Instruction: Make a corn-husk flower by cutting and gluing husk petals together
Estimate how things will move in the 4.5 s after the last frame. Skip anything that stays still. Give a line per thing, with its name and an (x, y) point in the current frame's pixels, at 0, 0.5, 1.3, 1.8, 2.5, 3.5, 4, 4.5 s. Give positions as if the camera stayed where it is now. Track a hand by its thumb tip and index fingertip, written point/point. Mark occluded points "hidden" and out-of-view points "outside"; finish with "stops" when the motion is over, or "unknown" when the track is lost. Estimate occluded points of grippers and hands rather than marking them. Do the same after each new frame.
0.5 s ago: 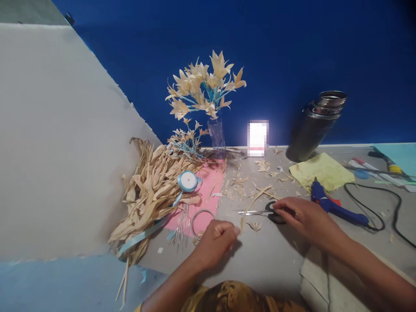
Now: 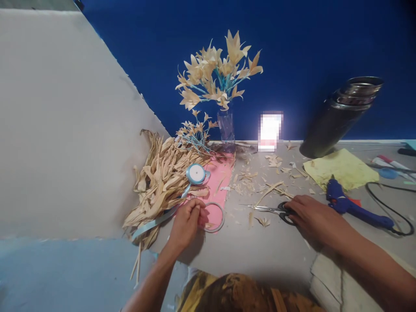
black-handled scissors: (276, 211) (282, 209) (297, 207) (276, 202) (286, 195) (297, 185) (297, 185) (298, 182)
thin white tape roll: (211, 217) (213, 215) (201, 200) (247, 221) (267, 219) (277, 197) (270, 196) (270, 194)
left hand: (205, 205)/(207, 209) (215, 219)/(219, 227) (187, 203)/(191, 208) (228, 209)/(229, 221) (261, 227)/(267, 214) (272, 201)/(275, 199) (260, 197)/(262, 201) (255, 182)/(259, 189)

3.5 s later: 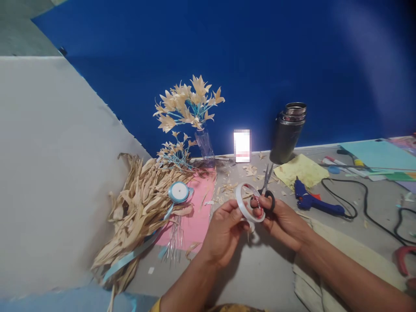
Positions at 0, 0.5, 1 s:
left hand: (244, 205)/(248, 203) (234, 203)/(238, 208) (232, 192)/(236, 198)

